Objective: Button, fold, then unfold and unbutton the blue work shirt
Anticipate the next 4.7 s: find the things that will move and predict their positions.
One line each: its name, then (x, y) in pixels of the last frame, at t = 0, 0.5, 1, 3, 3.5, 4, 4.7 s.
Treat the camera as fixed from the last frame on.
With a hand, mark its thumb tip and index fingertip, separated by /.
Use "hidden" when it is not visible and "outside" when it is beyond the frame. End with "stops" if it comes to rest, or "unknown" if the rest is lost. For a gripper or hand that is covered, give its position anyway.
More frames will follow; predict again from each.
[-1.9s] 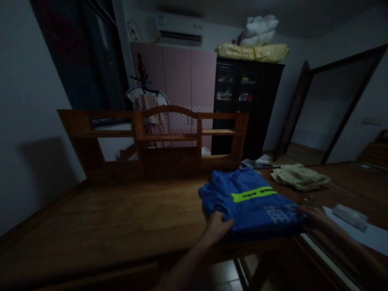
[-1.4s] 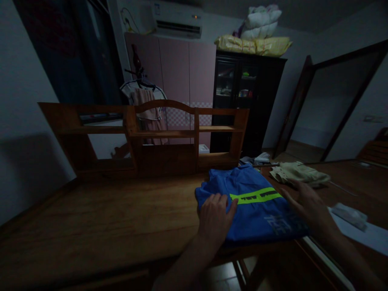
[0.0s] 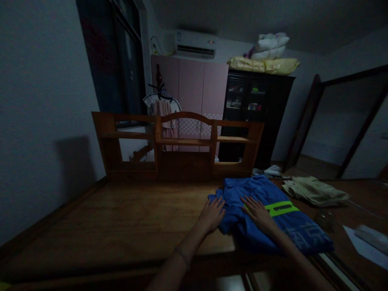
blue work shirt with neon stripe: (267, 214) (267, 214) (267, 214) (267, 214) (267, 214) (257, 206) (257, 208)
left hand: (226, 209)/(226, 200) (226, 211)/(226, 202) (226, 210)/(227, 201) (228, 228)/(225, 216) unknown

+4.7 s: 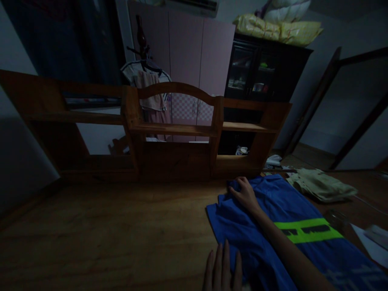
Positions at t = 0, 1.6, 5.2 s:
right hand: (232, 187)/(233, 182) (239, 184)/(237, 184) unknown

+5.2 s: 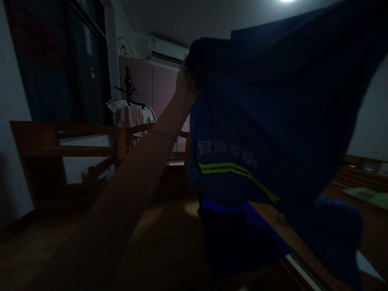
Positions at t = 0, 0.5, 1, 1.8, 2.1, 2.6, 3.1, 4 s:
blue work shirt with neon stripe: hidden (185, 221) (162, 247) (162, 223) (163, 223) (164, 222) (164, 220) (164, 218)

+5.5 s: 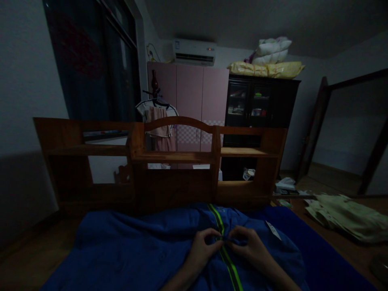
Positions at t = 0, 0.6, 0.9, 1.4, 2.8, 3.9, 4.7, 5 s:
blue work shirt with neon stripe: (184, 247) (184, 250) (186, 255) (177, 259) (178, 279) outside outside outside
left hand: (223, 242)/(223, 238) (223, 242)/(224, 241) (208, 242)/(207, 237) (189, 255)/(193, 249) (192, 253)/(192, 250) (194, 251)/(194, 249) (184, 251)/(184, 244) (169, 260)/(169, 249)
right hand: (230, 242)/(229, 241) (230, 244)/(224, 238) (234, 235)/(231, 232) (230, 238)/(228, 234) (197, 255)/(198, 248) (199, 255)/(198, 246) (204, 243)/(202, 237) (208, 239)/(207, 234)

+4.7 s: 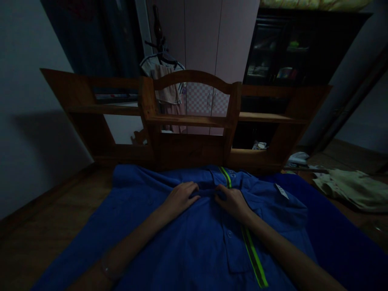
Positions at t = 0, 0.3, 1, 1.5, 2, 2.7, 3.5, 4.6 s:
blue work shirt with neon stripe: (194, 225) (191, 228) (184, 227) stops
left hand: (200, 197)/(200, 192) (188, 201)/(187, 194) (180, 204)/(182, 201) (181, 204)/(184, 200) (181, 200)/(183, 197) (182, 199)/(185, 195) (183, 193)/(185, 194) (183, 192)/(186, 194)
right hand: (217, 194)/(215, 190) (220, 192)/(219, 188) (185, 205)/(183, 199) (185, 204)/(185, 197) (187, 202)/(186, 195) (187, 202)/(186, 196) (186, 197)/(185, 192) (185, 196)/(185, 196)

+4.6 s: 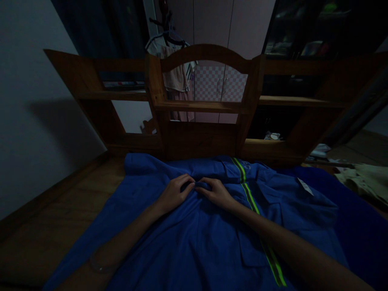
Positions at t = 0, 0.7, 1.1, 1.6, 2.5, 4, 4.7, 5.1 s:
blue work shirt with neon stripe: (198, 219) (208, 223) stops
left hand: (195, 183)/(198, 185) (183, 186)/(183, 176) (200, 183)/(200, 181) (199, 180)/(199, 178) (201, 184)/(202, 182) (199, 185)/(200, 183) (199, 183)/(201, 180) (199, 183)/(201, 180)
right hand: (197, 188)/(196, 187) (228, 172)/(228, 168) (219, 182)/(206, 161) (203, 181)/(203, 179) (206, 186)/(205, 183) (204, 188)/(204, 181) (202, 184)/(202, 179) (202, 184)/(198, 176)

